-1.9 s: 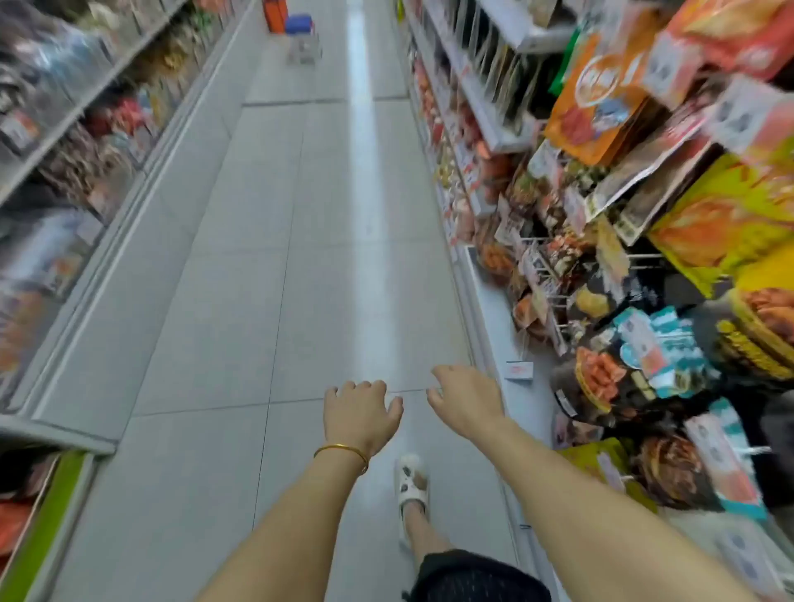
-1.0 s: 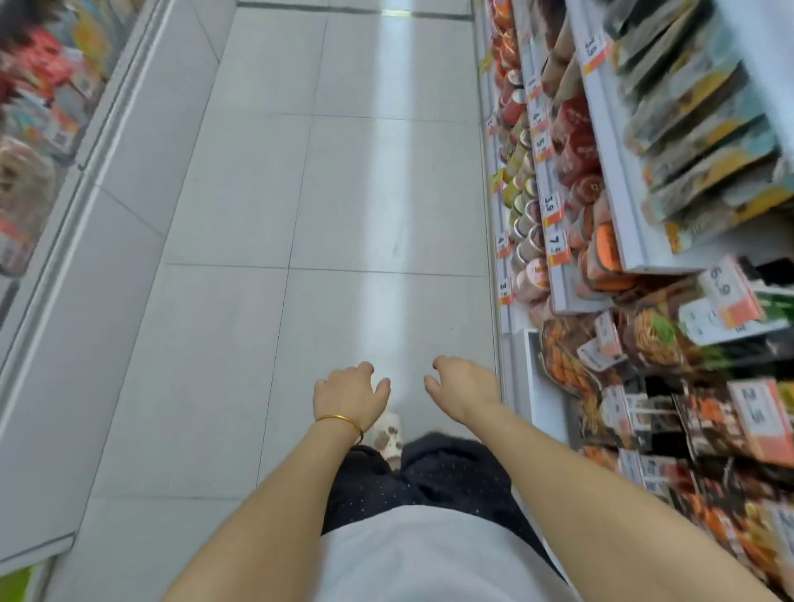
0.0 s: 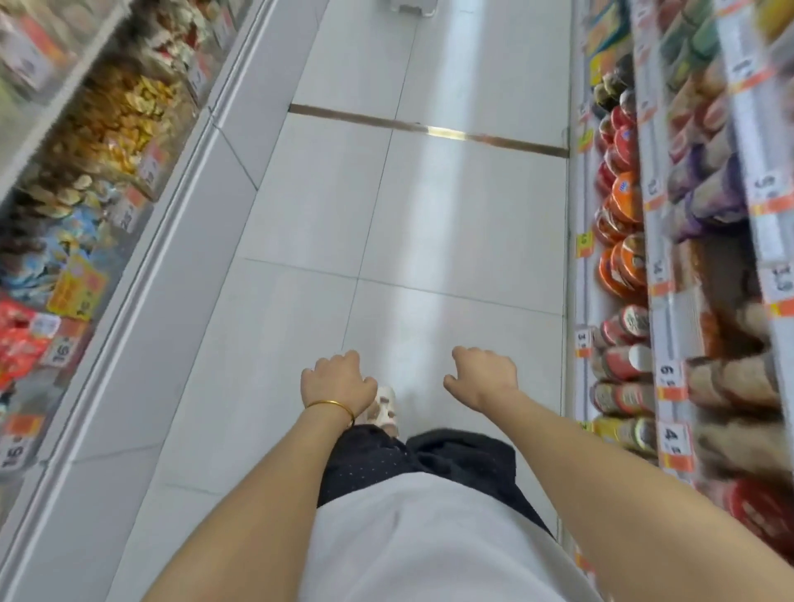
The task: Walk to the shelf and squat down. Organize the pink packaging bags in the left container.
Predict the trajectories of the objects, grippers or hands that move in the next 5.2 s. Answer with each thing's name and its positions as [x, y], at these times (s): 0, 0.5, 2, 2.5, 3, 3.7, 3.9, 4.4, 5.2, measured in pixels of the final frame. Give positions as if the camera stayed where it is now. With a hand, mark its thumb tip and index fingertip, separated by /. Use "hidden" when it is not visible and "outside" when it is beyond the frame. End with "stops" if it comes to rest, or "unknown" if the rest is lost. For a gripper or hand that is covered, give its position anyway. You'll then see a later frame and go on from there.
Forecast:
left hand: [365, 373]/[354, 359] [347, 121]/[340, 123] outside outside outside outside outside outside outside
right hand: [454, 370]/[462, 363] [420, 114]/[425, 118] outside outside outside outside outside outside outside

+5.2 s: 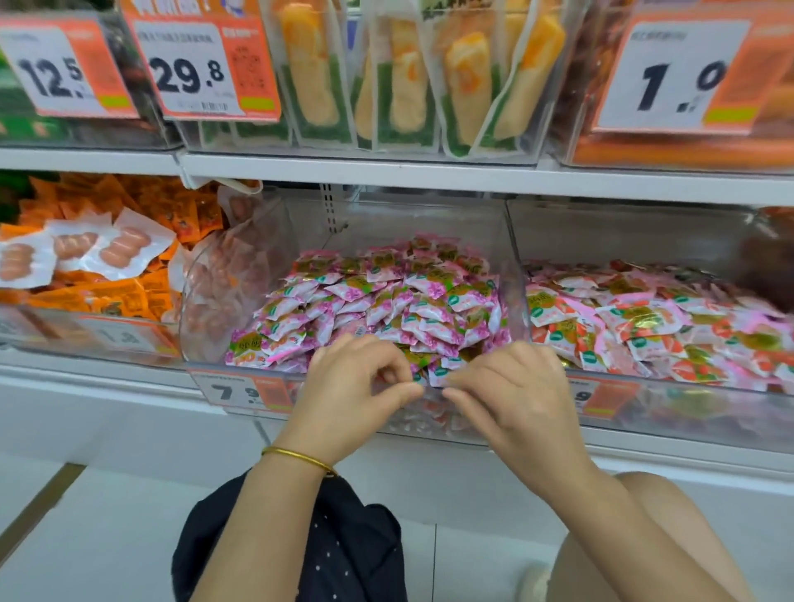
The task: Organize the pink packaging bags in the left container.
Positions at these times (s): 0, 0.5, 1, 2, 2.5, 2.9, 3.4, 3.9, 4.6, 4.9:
clear plastic bin of purple-pink packets: [362, 317] [362, 318] [362, 318] [371, 320] [363, 326] [361, 333] [355, 324] stops
clear plastic bin of red-pink packets: [658, 335] [665, 331] [685, 323] [503, 267] stops
left hand: [428, 382]/[408, 384] [566, 376]/[562, 378] [572, 347]/[584, 354] [465, 377]/[458, 386] [445, 391]/[450, 388] [439, 399]/[449, 396] [334, 285]/[324, 266] [351, 295]/[362, 283] [339, 302]/[351, 299] [329, 303]/[327, 278]
right hand: [447, 374]/[457, 377] [628, 385]/[648, 388] [651, 362]/[666, 373] [480, 384]/[492, 387] [459, 396]/[481, 405] [455, 411]/[476, 412] [379, 275]/[376, 261] [378, 282]/[372, 287] [343, 280]/[336, 286] [363, 271]/[356, 272]

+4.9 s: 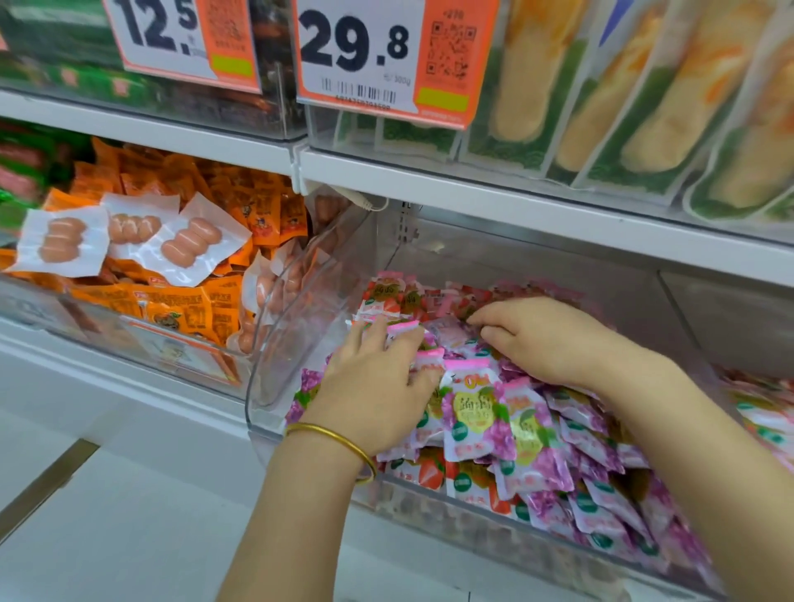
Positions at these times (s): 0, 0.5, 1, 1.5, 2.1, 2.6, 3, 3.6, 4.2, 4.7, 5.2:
pink grape jelly packet: hidden hidden hidden hidden hidden [388, 360] [394, 337] [578, 363] outside outside outside
pink grape jelly packet: hidden hidden hidden hidden hidden hidden hidden [725, 385] outside outside outside
left hand: [435, 361]/[428, 320] [482, 377]/[481, 342] [420, 379]/[397, 344] [466, 387]/[439, 344] [376, 385]/[372, 365] [384, 402]/[371, 383] [391, 320]/[373, 308] [585, 364]/[595, 341] outside outside/[782, 420] outside
right hand: [476, 322]/[458, 315] [468, 310]/[436, 289] [444, 342]/[439, 345] [454, 320]/[431, 315] [456, 460]/[452, 369] [400, 443]/[402, 373] [446, 362]/[429, 363] [701, 391]/[752, 346] outside outside outside

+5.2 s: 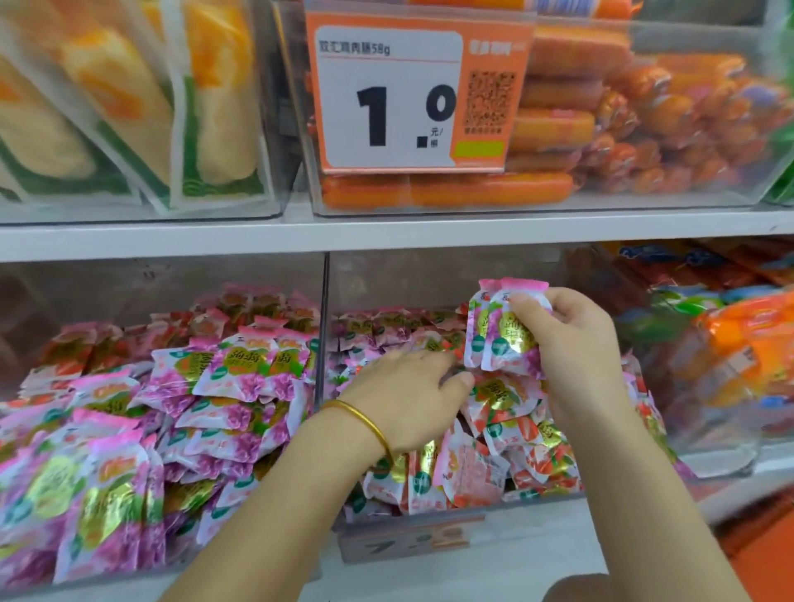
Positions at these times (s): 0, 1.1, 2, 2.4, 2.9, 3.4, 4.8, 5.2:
pink strawberry jelly packets: hidden [400, 372] [401, 346] [373, 314] [135, 372] [65, 324] hidden hidden
left hand: [467, 371]/[452, 373] [354, 345]/[347, 289] [377, 345]/[372, 319] [342, 311]/[330, 328] [72, 376]/[95, 390] outside [67, 364]/[100, 315] [358, 371]/[394, 343]
right hand: [507, 292]/[508, 307] [380, 315]/[372, 320] [369, 392]/[395, 287] [432, 286]/[373, 292] [162, 403]/[176, 309] [37, 323]/[58, 308] [248, 353]/[177, 344] [442, 402]/[428, 377]

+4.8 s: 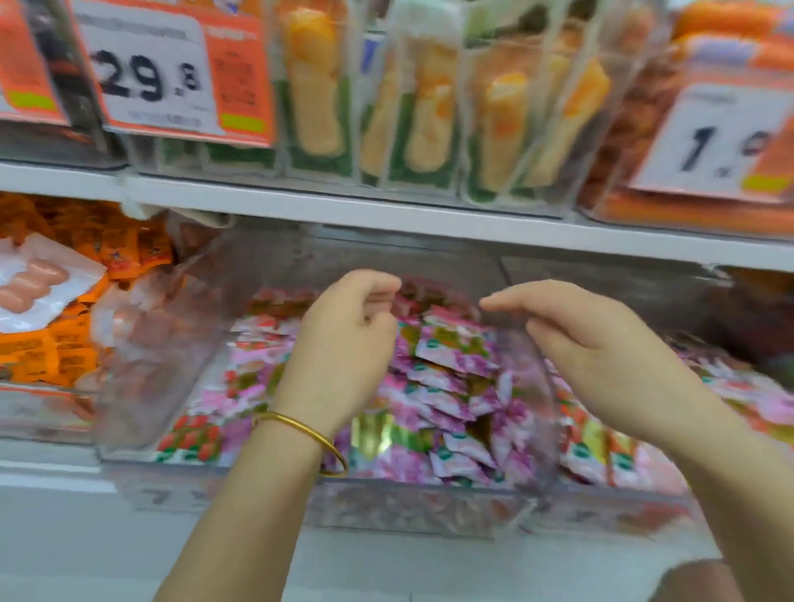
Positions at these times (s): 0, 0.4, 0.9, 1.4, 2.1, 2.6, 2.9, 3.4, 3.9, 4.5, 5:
pink strawberry jelly packets: hidden [629, 453] [649, 452] [664, 365] [510, 322] [326, 291] [284, 306] [272, 316] hidden hidden hidden
bunch of pink grape jelly packets: hidden hidden hidden hidden hidden hidden hidden hidden hidden [258, 436] [265, 346]
left hand: [374, 312]/[404, 279] [594, 359]/[619, 342] [586, 349]/[618, 340] [686, 379]/[673, 329] [564, 367]/[525, 337] [283, 301]/[247, 271] [221, 309]/[213, 279] [200, 316]/[199, 283] [184, 321]/[203, 289] [192, 315]/[209, 291] [190, 309]/[204, 286]
right hand: [526, 326]/[472, 309] [649, 405]/[629, 381] [640, 469]/[657, 420] [670, 331]/[682, 317] [565, 266]/[530, 296] [311, 272]/[323, 272] [269, 301]/[282, 283] [289, 306]/[277, 305] [245, 362]/[243, 351] [249, 435]/[244, 397] [256, 338]/[269, 326]

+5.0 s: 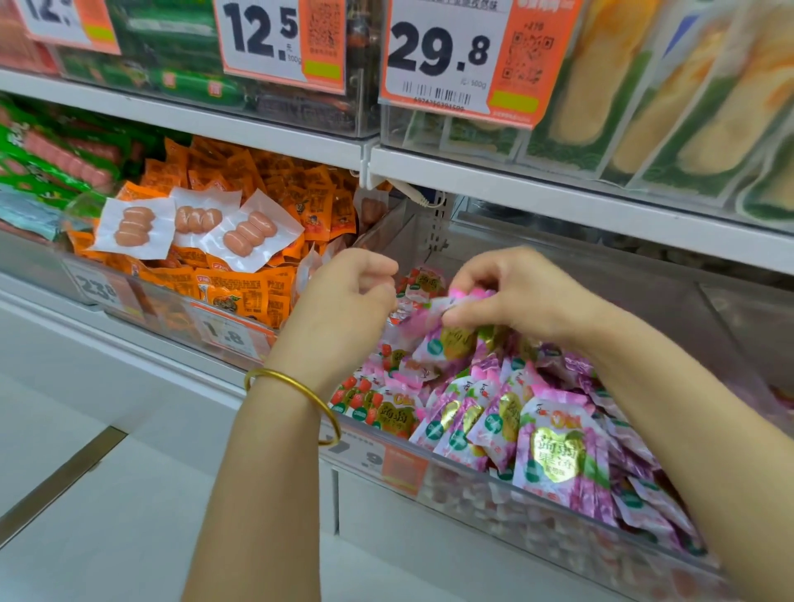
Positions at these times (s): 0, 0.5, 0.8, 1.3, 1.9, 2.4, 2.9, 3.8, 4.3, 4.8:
bunch of pink grape jelly packets: [444, 329] [576, 322] [602, 352] hidden hidden hidden hidden hidden hidden hidden
pink grape jelly packet: hidden hidden hidden hidden [465, 344] [488, 346] [500, 313] [666, 402] [764, 398] outside
pink grape jelly packet: hidden hidden hidden hidden hidden hidden hidden [486, 416] [674, 361] outside
left hand: [387, 279]/[403, 260] [398, 332]/[412, 323] [438, 361]/[422, 347] [432, 351]/[447, 325] [384, 369]/[406, 362] [392, 375]/[415, 367] [390, 376]/[407, 352] [510, 404]/[497, 369] [707, 345]/[672, 315] [782, 371]/[765, 340]
right hand: [436, 318]/[452, 310] [577, 311]/[602, 308] [606, 331]/[617, 343] [556, 338]/[527, 322] [487, 351]/[472, 353] [503, 345]/[490, 326] [499, 316]/[490, 271] [643, 437]/[667, 392] [733, 401]/[739, 374] outside

